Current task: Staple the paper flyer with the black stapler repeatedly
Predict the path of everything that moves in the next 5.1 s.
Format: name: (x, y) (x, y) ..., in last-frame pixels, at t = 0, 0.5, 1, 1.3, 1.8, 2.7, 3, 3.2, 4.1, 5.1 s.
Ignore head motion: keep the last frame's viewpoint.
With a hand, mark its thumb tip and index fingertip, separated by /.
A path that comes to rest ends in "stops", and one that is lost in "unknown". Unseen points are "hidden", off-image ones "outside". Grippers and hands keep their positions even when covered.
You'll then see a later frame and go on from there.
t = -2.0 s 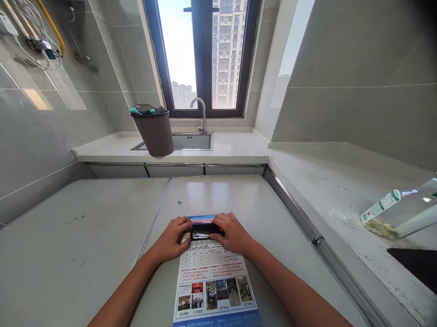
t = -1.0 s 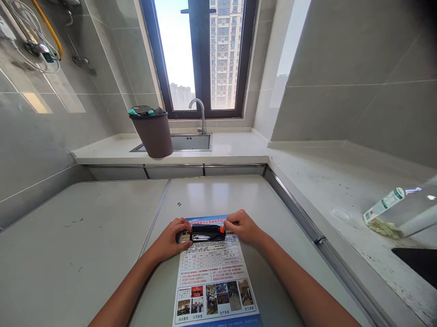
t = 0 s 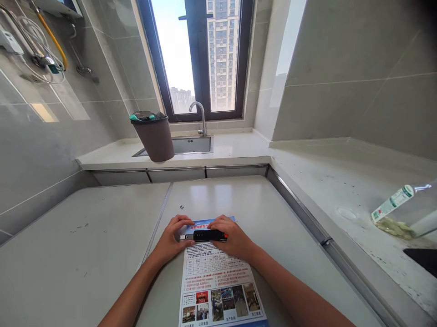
black stapler with orange button: (208, 235) (204, 236) (211, 225) (210, 228) (212, 231) (219, 231) stops
small strip of staples: (182, 207) (182, 207) (182, 207) (182, 207) (182, 207) (182, 207) (182, 207) (182, 207) (182, 207) (180, 216)
small strip of staples: hidden hidden (179, 261) (179, 261) (186, 254) (198, 240) (199, 241) (212, 230) (248, 199) (248, 196)
left hand: (195, 240)/(194, 226) (180, 224)/(187, 217) (184, 235)/(183, 235) (178, 269)/(183, 260) (187, 244)/(186, 241) (203, 245)/(194, 242) (202, 246)/(194, 241) (192, 233)/(189, 235) (181, 220)/(179, 228) (182, 216)/(185, 217)
right hand: (213, 238)/(208, 231) (208, 242)/(199, 240) (222, 228)/(209, 222) (223, 231)/(210, 224) (213, 238)/(211, 228) (210, 245)/(203, 244) (209, 245)/(204, 246) (227, 218)/(224, 219) (252, 206)/(249, 202) (236, 208)/(234, 211)

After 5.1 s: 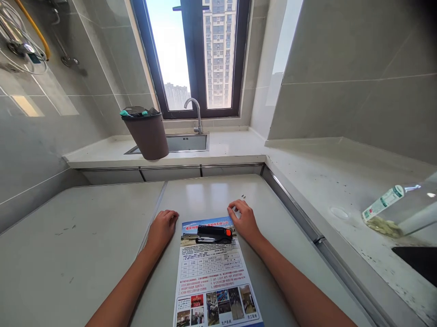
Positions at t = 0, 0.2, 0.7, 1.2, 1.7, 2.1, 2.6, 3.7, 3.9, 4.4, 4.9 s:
black stapler with orange button: (214, 234) (211, 230) (218, 215) (219, 215) (221, 214) (221, 216) (224, 215) (220, 206) (227, 205) (224, 219) (217, 228)
printed paper flyer: (212, 273) (212, 273) (212, 273) (212, 273) (212, 273) (212, 273) (212, 273) (212, 273) (213, 269) (209, 258) (212, 261)
left hand: (176, 217)/(179, 218) (182, 216)/(182, 214) (186, 216)/(188, 212) (193, 222)/(196, 218) (197, 228)/(201, 226) (198, 231)/(201, 228) (194, 228)/(195, 227) (197, 227)/(198, 222) (193, 223)/(194, 227) (186, 216)/(185, 218) (187, 217)/(187, 220)
right hand: (231, 209)/(229, 212) (216, 227)/(214, 222) (217, 228)/(214, 217) (216, 230)/(213, 220) (216, 231)/(212, 221) (216, 232)/(212, 222) (218, 229)/(215, 219) (230, 209)/(232, 203) (238, 206)/(239, 200) (239, 222)/(236, 214) (237, 237)/(233, 227)

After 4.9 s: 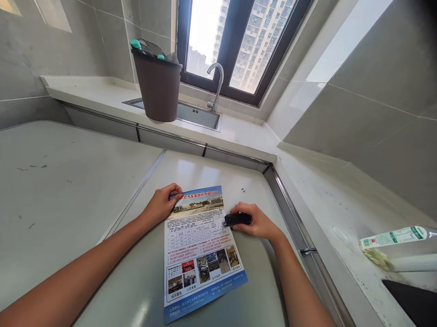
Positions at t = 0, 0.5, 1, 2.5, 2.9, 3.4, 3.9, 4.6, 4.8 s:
black stapler with orange button: (238, 220) (230, 220) (227, 221) (244, 215) (236, 199) (196, 218) (241, 223) (244, 225) (244, 225)
printed paper flyer: (200, 244) (200, 246) (200, 247) (199, 248) (192, 249) (195, 246) (241, 247) (240, 243) (240, 243)
left hand: (183, 194)/(182, 197) (183, 195)/(182, 198) (184, 195)/(182, 198) (190, 208)/(191, 200) (189, 203)/(195, 199) (174, 182)/(176, 191) (174, 185)/(160, 194) (183, 196)/(166, 202) (184, 195)/(167, 202)
right hand: (233, 228)/(230, 217) (224, 225)/(216, 215) (223, 225)/(215, 217) (246, 219)/(243, 215) (235, 202)/(236, 194) (201, 227)/(201, 221) (247, 231)/(243, 224) (259, 194)/(262, 206) (263, 194)/(265, 205)

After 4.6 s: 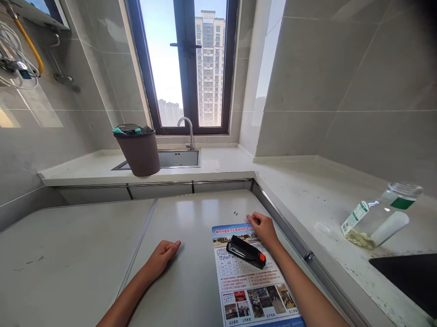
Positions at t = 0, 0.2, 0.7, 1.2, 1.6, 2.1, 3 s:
printed paper flyer: (248, 273) (248, 273) (248, 273) (248, 273) (248, 275) (213, 281) (183, 286)
left hand: (180, 243)/(166, 254) (180, 242)/(166, 255) (182, 243)/(167, 256) (182, 243)/(167, 255) (171, 237)/(156, 253) (126, 231)/(125, 252) (122, 237)/(120, 255)
right hand: (248, 215)/(255, 225) (252, 214)/(259, 224) (249, 215)/(257, 225) (241, 220)/(245, 226) (237, 222)/(238, 212) (206, 232)/(205, 220) (178, 243)/(177, 235)

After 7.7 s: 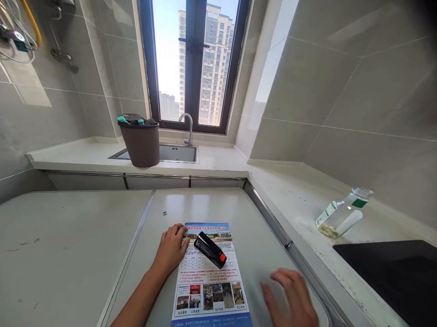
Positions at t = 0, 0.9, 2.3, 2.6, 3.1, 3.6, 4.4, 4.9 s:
black stapler with orange button: (210, 249) (201, 227) (200, 232) (200, 230) (201, 230) (202, 230) (199, 230) (198, 230)
left hand: (186, 237)/(189, 230) (183, 234)/(185, 224) (184, 237)/(191, 228) (186, 241)/(192, 230) (187, 237)/(189, 232) (187, 235)/(188, 231) (182, 222)/(183, 221) (179, 225)/(185, 221)
right hand: (254, 278)/(255, 272) (208, 230)/(201, 221) (211, 235)/(209, 229) (212, 231)/(209, 227) (209, 230)/(211, 229) (210, 230)/(211, 227) (205, 233)/(197, 227) (200, 233)/(193, 230)

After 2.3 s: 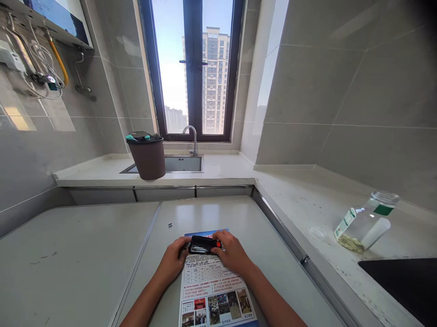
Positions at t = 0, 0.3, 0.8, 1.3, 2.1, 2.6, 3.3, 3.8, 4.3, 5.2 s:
small strip of staples: hidden hidden hidden hidden hidden hidden hidden hidden (194, 246) (239, 225)
left hand: (188, 251)/(196, 241) (191, 255)/(196, 243) (191, 251)/(194, 245) (191, 249)/(192, 244) (185, 234)/(187, 234) (183, 238)/(189, 233) (181, 235)/(186, 237) (197, 251)/(202, 241) (199, 255)/(203, 242) (189, 241)/(192, 251)
right hand: (216, 249)/(213, 242) (217, 244)/(214, 240) (214, 243)/(216, 241) (215, 243)/(216, 240) (210, 247)/(201, 240) (203, 247)/(196, 244) (208, 243)/(208, 237) (198, 258)/(189, 254) (201, 255)/(193, 255) (241, 228)/(238, 226)

